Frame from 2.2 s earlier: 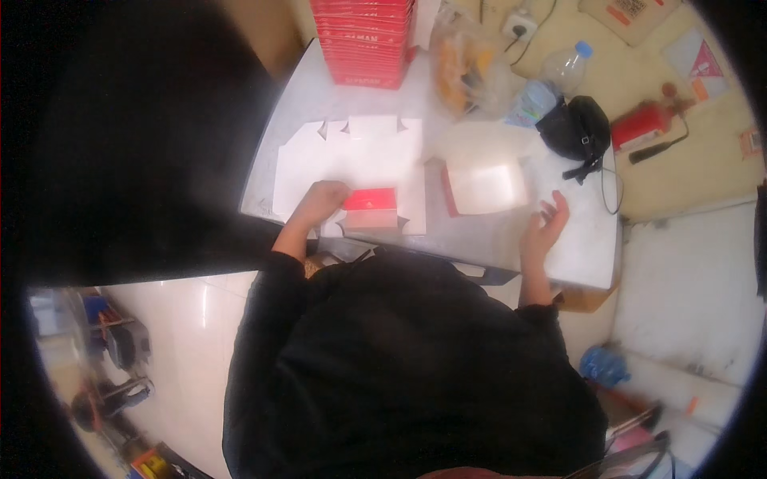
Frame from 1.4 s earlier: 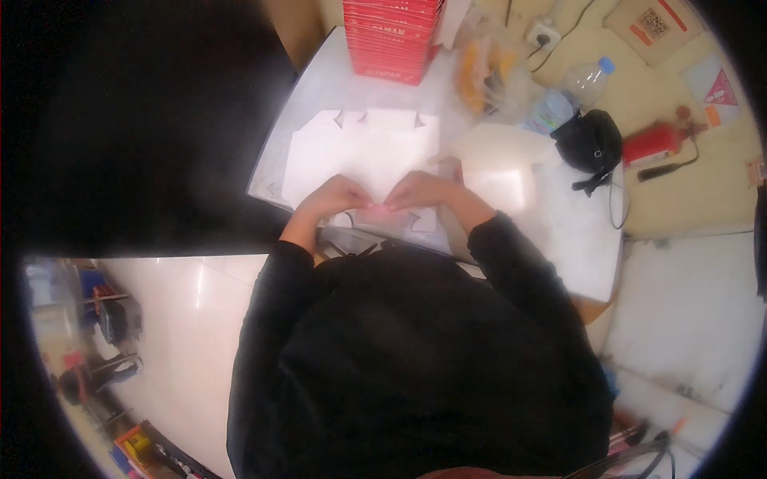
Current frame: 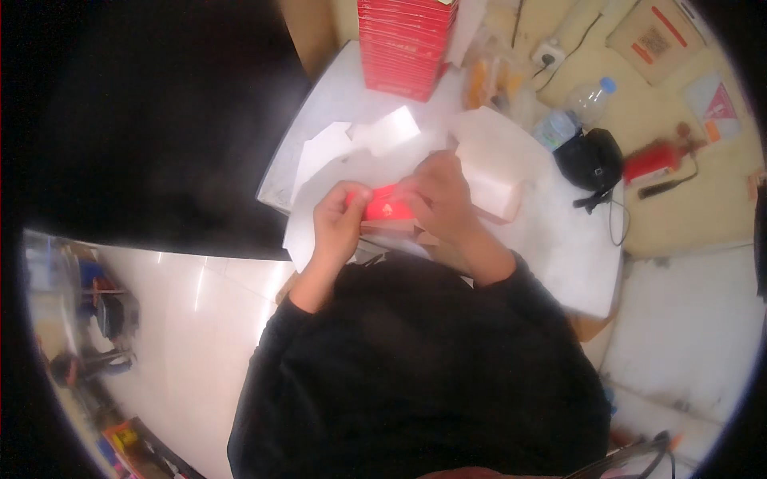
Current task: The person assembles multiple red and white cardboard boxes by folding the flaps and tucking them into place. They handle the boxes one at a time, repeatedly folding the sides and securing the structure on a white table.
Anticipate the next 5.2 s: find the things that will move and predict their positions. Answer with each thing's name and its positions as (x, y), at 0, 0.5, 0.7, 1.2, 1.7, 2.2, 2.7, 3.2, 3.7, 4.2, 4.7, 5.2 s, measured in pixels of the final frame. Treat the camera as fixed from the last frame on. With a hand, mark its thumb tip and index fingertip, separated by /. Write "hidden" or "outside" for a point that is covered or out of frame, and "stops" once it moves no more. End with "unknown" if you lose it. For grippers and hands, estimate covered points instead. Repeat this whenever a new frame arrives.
red and white cardboard box: (374, 186) (404, 197) (372, 187) (370, 181) (401, 166) (378, 204) (380, 187) (400, 221) (405, 235) (403, 236) (415, 210) (416, 196)
left hand: (365, 191)/(368, 194) (326, 177)/(351, 158) (352, 173)/(370, 161) (373, 184)/(389, 183) (386, 218)/(393, 209) (391, 243)/(395, 243) (403, 232)/(409, 217) (341, 196)/(336, 196) (362, 227)/(356, 232) (351, 208)/(353, 214) (350, 242)/(345, 197) (391, 280)/(338, 185)
right hand: (410, 188)/(408, 181) (452, 196)/(427, 162) (412, 262)/(394, 220) (400, 230)/(393, 204) (428, 197)/(422, 168) (413, 227)/(417, 224) (409, 214)/(428, 188) (445, 238)/(454, 183) (440, 243)/(440, 207) (446, 245)/(443, 205) (461, 213)/(454, 186) (483, 221)/(460, 189)

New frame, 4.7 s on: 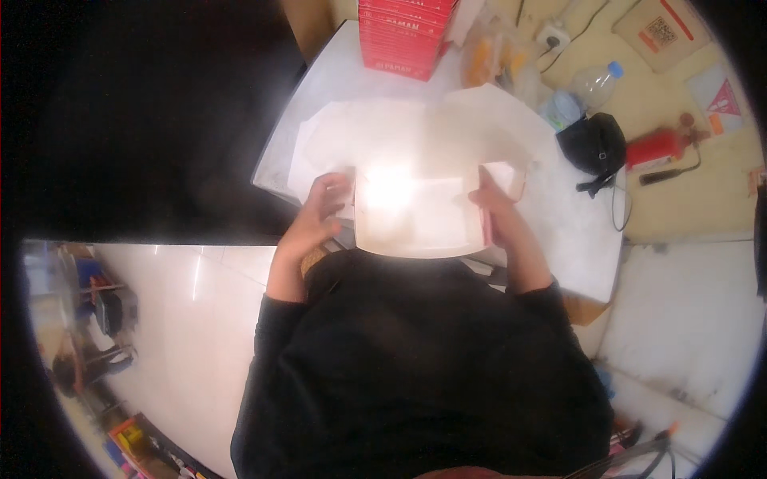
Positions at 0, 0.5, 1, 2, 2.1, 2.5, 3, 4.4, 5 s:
red and white cardboard box: (506, 174) hidden hidden (524, 183) (517, 177) hidden hidden hidden hidden
red and white cardboard box: (417, 192) (427, 177) (512, 191) (623, 228) (612, 219) (551, 170) (532, 178) (514, 187) (514, 187)
red and white cardboard box: (376, 153) (376, 153) (376, 153) (376, 153) (376, 153) (376, 153) (376, 153) (365, 160) (358, 187)
left hand: (350, 227)/(342, 180) (394, 266)/(336, 167) (430, 253)/(361, 157) (469, 215)/(473, 212) (470, 217)/(477, 214) (473, 219)/(481, 211) (458, 220)/(470, 212) (381, 234)/(383, 217) (346, 187)/(348, 185)
right hand: (465, 194)/(457, 167) (490, 204)/(464, 170) (500, 249)/(517, 180) (567, 241)/(562, 234) (549, 235)/(541, 233) (490, 201)/(488, 201) (486, 210)/(486, 215) (394, 198)/(394, 193) (415, 197)/(413, 179)

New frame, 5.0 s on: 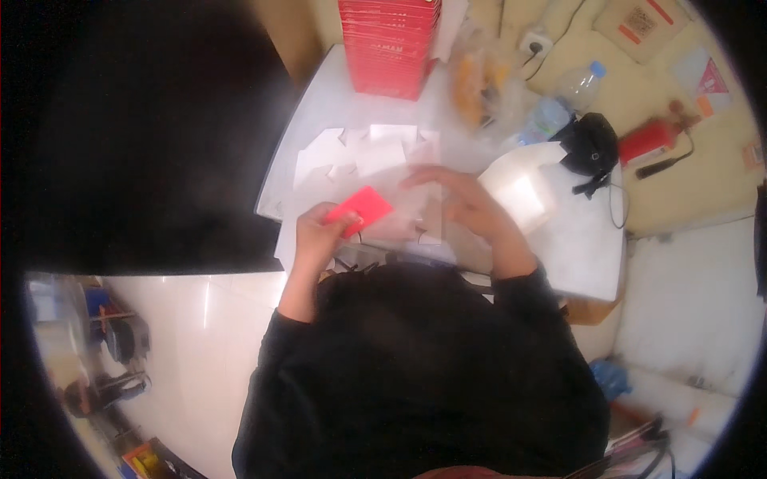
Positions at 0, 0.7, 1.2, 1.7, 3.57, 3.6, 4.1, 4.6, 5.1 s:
red and white cardboard box: (363, 210) (359, 199) (343, 201) (343, 192) (396, 247) (397, 249) (407, 217) (492, 206) (586, 224)
left hand: (351, 210)/(352, 208) (357, 237)/(358, 240) (325, 182)/(345, 165) (361, 207)/(380, 204) (343, 245)/(342, 248) (346, 246)/(345, 250) (385, 293)/(327, 196) (460, 283)/(392, 173) (514, 263)/(522, 209)
right hand: (419, 216)/(416, 199) (434, 140)/(444, 119) (405, 302)/(373, 251) (374, 224)/(375, 181) (442, 248)/(427, 215) (440, 249)/(427, 215) (467, 202)/(447, 190) (516, 253)/(537, 183) (560, 246)/(558, 239)

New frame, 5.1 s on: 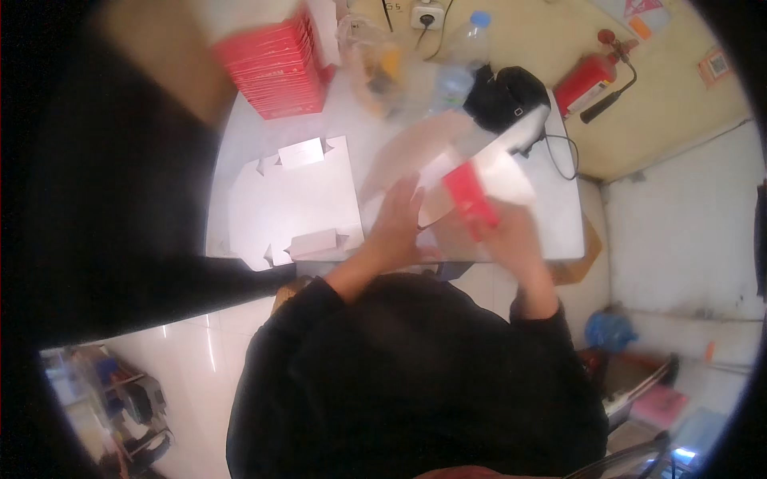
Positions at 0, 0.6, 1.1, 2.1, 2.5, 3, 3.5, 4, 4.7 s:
red and white cardboard box: (485, 186) (434, 163) (431, 180) stops
red and white cardboard box: (296, 204) (296, 204) (296, 204) (291, 206) (293, 201) (285, 206) (289, 205) (283, 233) (277, 240)
left hand: (437, 245)/(425, 189) (406, 228)/(416, 219) (402, 234)/(407, 226) (324, 281)/(320, 276) (328, 266)/(326, 257) (305, 256)/(298, 238) (326, 267)/(327, 254) (278, 256)/(276, 252) (265, 250)/(270, 250)
right hand: (466, 217)/(469, 209) (415, 204)/(419, 207) (400, 219)/(404, 220) (324, 250)/(319, 231) (323, 214)/(325, 214) (315, 247)/(312, 239) (322, 228)/(317, 225) (308, 232)/(309, 228) (276, 242)/(272, 234)

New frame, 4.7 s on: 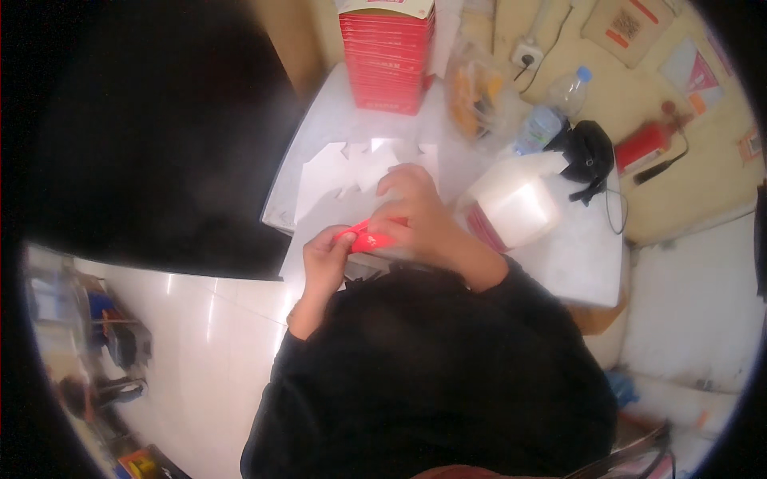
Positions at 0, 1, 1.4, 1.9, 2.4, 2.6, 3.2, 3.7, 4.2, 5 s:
red and white cardboard box: (366, 225) (353, 211) (355, 192) (377, 202) (359, 211) (358, 208) (381, 234) (391, 210) (401, 198) (604, 210)
left hand: (352, 232)/(356, 234) (334, 195)/(350, 182) (361, 204)/(374, 197) (367, 236)/(370, 234) (384, 235)/(379, 229) (392, 241)/(387, 228) (326, 219)/(324, 221) (352, 259)/(333, 212) (380, 276)/(323, 190) (492, 258)/(504, 225)
right hand: (380, 228)/(379, 219) (390, 286)/(365, 252) (385, 227)/(383, 195) (410, 193)/(403, 177) (393, 220)/(394, 205) (387, 215)/(401, 195) (425, 234)/(421, 200) (435, 208)/(432, 195) (452, 245)/(471, 164) (572, 223)/(569, 217)

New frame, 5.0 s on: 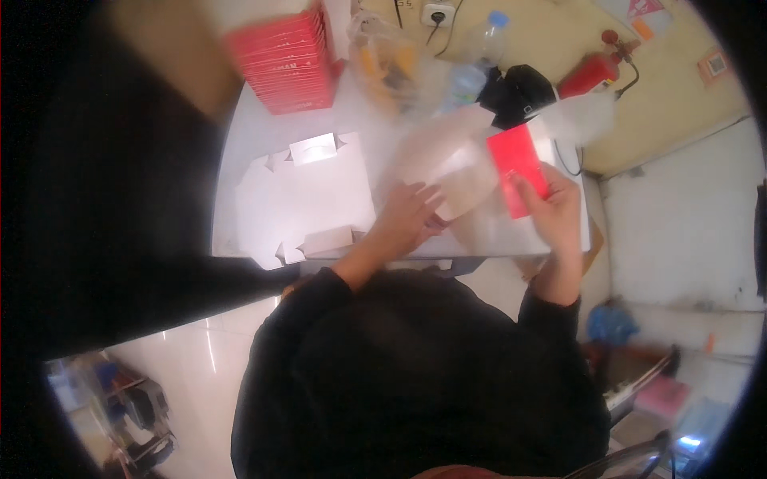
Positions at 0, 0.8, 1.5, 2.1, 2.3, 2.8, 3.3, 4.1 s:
red and white cardboard box: (539, 156) (456, 166) (446, 174) stops
red and white cardboard box: (306, 201) (306, 201) (299, 201) (289, 204) (281, 236) (284, 249) (293, 239) (255, 213)
left hand: (438, 233)/(439, 197) (423, 227)/(430, 220) (369, 277)/(377, 272) (335, 268)/(335, 250) (319, 260)/(315, 244) (288, 243)/(298, 242) (306, 272)/(315, 268) (276, 220)/(284, 208)
right hand: (505, 178)/(503, 172) (424, 207)/(426, 207) (340, 239)/(337, 233) (329, 216)/(330, 214) (332, 246)/(327, 242) (309, 224)/(309, 218) (332, 149)/(328, 141) (301, 237)/(288, 204)

